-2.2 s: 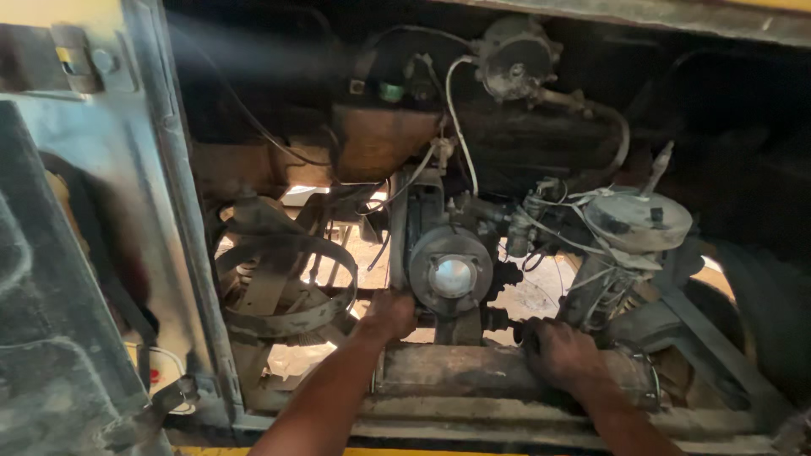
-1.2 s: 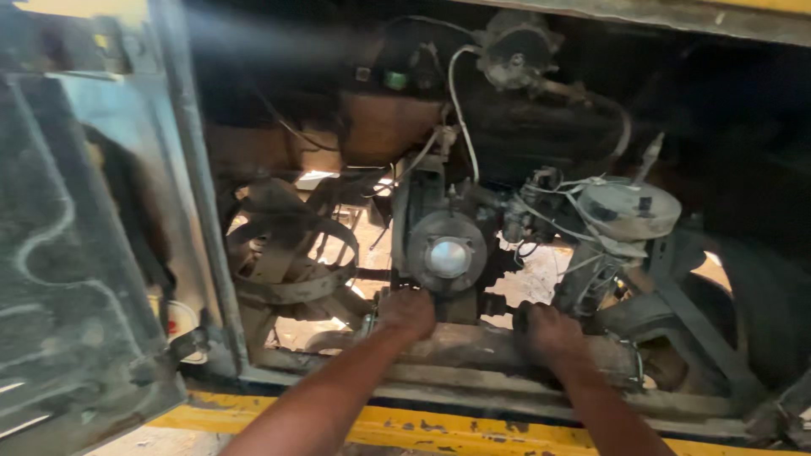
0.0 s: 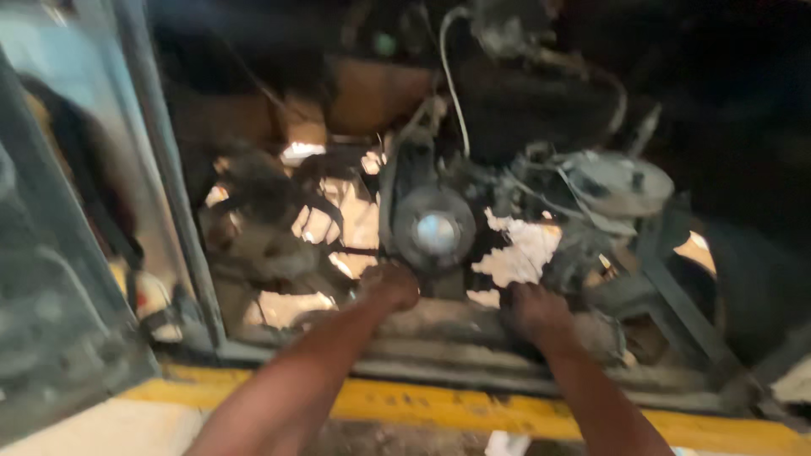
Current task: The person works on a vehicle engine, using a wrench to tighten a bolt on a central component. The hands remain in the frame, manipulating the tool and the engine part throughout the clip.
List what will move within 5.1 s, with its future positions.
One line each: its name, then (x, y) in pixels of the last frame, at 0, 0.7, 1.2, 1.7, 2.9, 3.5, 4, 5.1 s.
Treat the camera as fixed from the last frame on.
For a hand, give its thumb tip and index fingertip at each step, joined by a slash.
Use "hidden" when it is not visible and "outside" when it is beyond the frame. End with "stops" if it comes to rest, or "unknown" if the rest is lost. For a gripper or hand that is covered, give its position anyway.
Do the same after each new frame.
metal wrench: (408, 274) (401, 277) (392, 271) (403, 275) (404, 276) (399, 278) (401, 280) (422, 283)
left hand: (402, 302)/(399, 294) (397, 280)/(391, 277) (392, 285)/(393, 268) (397, 280)/(391, 272) (388, 277)/(383, 268) (397, 283)/(389, 275) (393, 274)/(393, 268) (435, 300)/(418, 291)

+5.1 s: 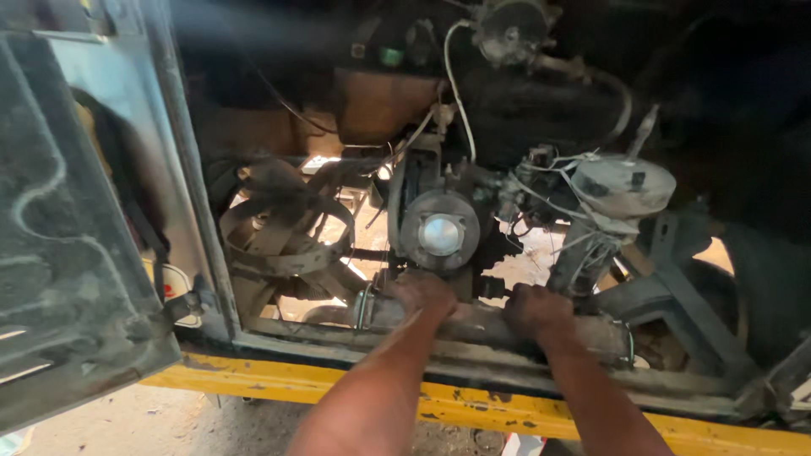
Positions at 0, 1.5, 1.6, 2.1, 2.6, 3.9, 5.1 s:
metal wrench: (428, 279) (423, 277) (422, 274) (410, 274) (409, 276) (405, 270) (421, 274)
left hand: (441, 295)/(425, 286) (435, 294)/(420, 287) (426, 292)/(418, 290) (398, 277)/(397, 273) (400, 280)/(394, 274) (402, 278)/(397, 268) (423, 296)/(413, 289)

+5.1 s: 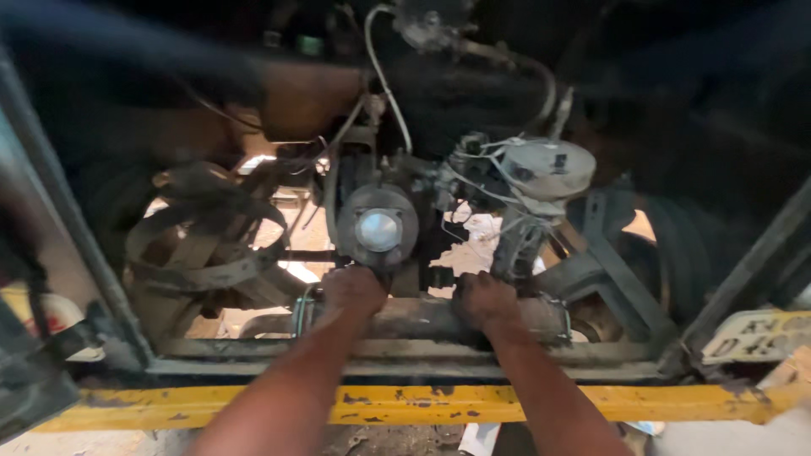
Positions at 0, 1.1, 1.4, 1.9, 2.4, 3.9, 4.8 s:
left hand: (373, 293)/(363, 287) (353, 287)/(340, 276) (362, 280)/(344, 283) (361, 276)/(357, 278) (359, 280)/(356, 280) (348, 279)/(343, 270) (352, 284)/(346, 273)

